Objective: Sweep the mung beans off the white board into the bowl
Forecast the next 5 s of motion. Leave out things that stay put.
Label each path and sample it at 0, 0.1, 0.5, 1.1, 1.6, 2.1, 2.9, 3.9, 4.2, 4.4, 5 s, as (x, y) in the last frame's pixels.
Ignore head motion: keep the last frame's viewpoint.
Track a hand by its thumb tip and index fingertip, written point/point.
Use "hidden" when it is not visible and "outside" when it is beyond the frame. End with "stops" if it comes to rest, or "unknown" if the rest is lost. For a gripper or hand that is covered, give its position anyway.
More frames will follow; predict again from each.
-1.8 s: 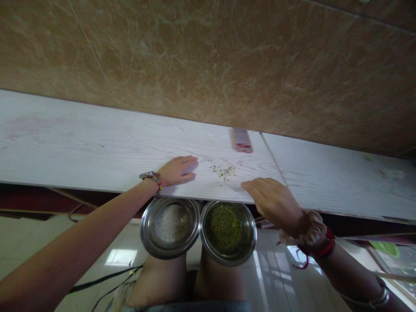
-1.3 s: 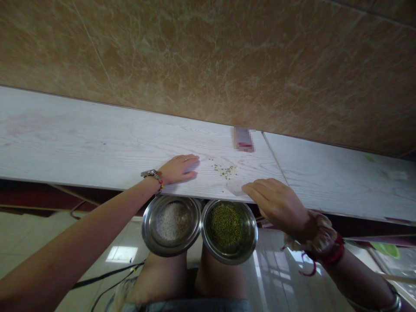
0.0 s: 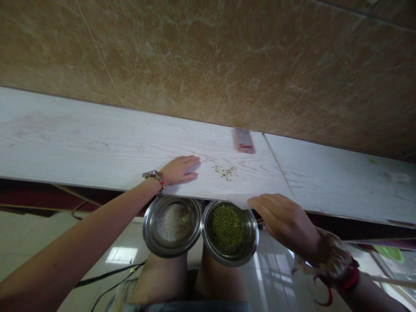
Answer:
translucent plastic scraper: (241, 201) (242, 197) (231, 165) (246, 188) (243, 186) (247, 185) (257, 197) (259, 189) (248, 198) (242, 193) (224, 161)
loose mung beans: (226, 172) (226, 172) (225, 172) (228, 175) (226, 173) (225, 174) (226, 173) (226, 173) (226, 173) (226, 173) (221, 165)
right hand: (261, 206)/(250, 207) (262, 204)/(249, 203) (254, 170)/(243, 170) (267, 194)/(252, 192) (264, 193)/(249, 192) (267, 189)/(255, 188) (279, 206)/(265, 202) (281, 193)/(267, 189) (271, 205)/(256, 205) (261, 201)/(247, 199) (243, 159)/(232, 158)

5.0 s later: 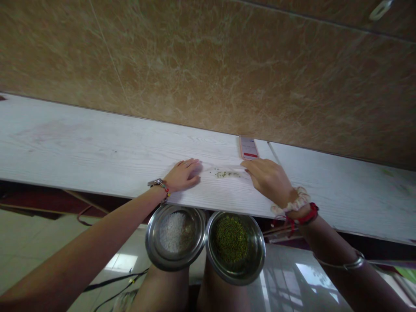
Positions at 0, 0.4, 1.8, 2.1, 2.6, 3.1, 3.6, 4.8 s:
translucent plastic scraper: (229, 170) (217, 171) (241, 160) (234, 169) (246, 193) (258, 192) (259, 192) (277, 205)
loose mung beans: (226, 174) (223, 175) (230, 179) (230, 179) (232, 182) (235, 187) stops
right hand: (249, 169)/(238, 167) (228, 166)/(219, 169) (259, 159)/(248, 162) (252, 172)/(242, 173) (267, 205)/(249, 201) (280, 202)/(263, 197) (284, 202)/(266, 196) (297, 214)/(282, 205)

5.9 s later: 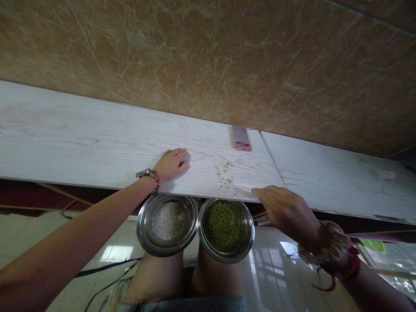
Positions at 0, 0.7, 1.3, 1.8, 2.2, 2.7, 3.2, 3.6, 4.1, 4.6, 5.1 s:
translucent plastic scraper: (245, 191) (240, 196) (241, 186) (244, 189) (244, 191) (245, 194) (247, 194) (242, 201) (240, 188) (236, 186) (236, 186)
right hand: (265, 197)/(251, 194) (259, 204)/(248, 203) (262, 190)/(247, 187) (264, 194)/(251, 192) (266, 197)/(252, 194) (266, 201)/(252, 199) (269, 201)/(254, 197) (264, 208)/(249, 206) (260, 193)/(247, 190) (254, 191)/(241, 188) (257, 191)/(243, 189)

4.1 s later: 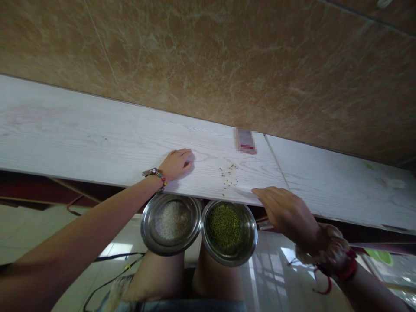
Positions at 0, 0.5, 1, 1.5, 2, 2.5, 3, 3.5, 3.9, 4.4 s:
translucent plastic scraper: (245, 191) (241, 189) (241, 189) (244, 192) (243, 188) (239, 189) (237, 184) (238, 187) stops
right hand: (265, 196)/(252, 193) (260, 194)/(246, 191) (263, 194)/(248, 192) (265, 198)/(249, 197) (262, 194)/(249, 191) (258, 194)/(244, 191) (255, 189)/(243, 186) (256, 193)/(243, 189) (256, 193)/(243, 189) (254, 195)/(241, 192)

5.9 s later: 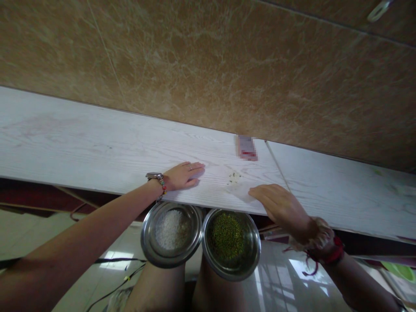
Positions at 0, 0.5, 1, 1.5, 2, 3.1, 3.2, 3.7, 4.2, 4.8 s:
translucent plastic scraper: (241, 192) (257, 197) (259, 195) (247, 193) (258, 207) (255, 208) (253, 200) (250, 201) (252, 200) (256, 203)
right hand: (263, 197)/(246, 195) (279, 206)/(261, 201) (284, 204)/(267, 197) (266, 199)/(251, 196) (281, 218)/(266, 212) (278, 214)/(261, 211) (278, 207)/(262, 205) (277, 209)/(260, 208) (277, 207)/(260, 206) (283, 212)/(265, 210)

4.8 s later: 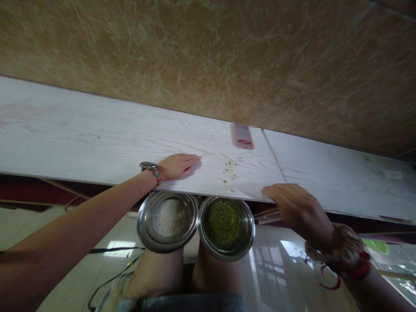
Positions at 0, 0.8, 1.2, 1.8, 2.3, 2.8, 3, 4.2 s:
translucent plastic scraper: (252, 189) (250, 193) (249, 193) (249, 193) (249, 190) (245, 193) (245, 201) (245, 182)
right hand: (278, 197)/(261, 196) (273, 199)/(258, 199) (274, 198)/(259, 198) (274, 200)/(259, 200) (272, 196)/(257, 197) (268, 202)/(251, 201) (267, 205)/(249, 205) (269, 185)/(252, 187)

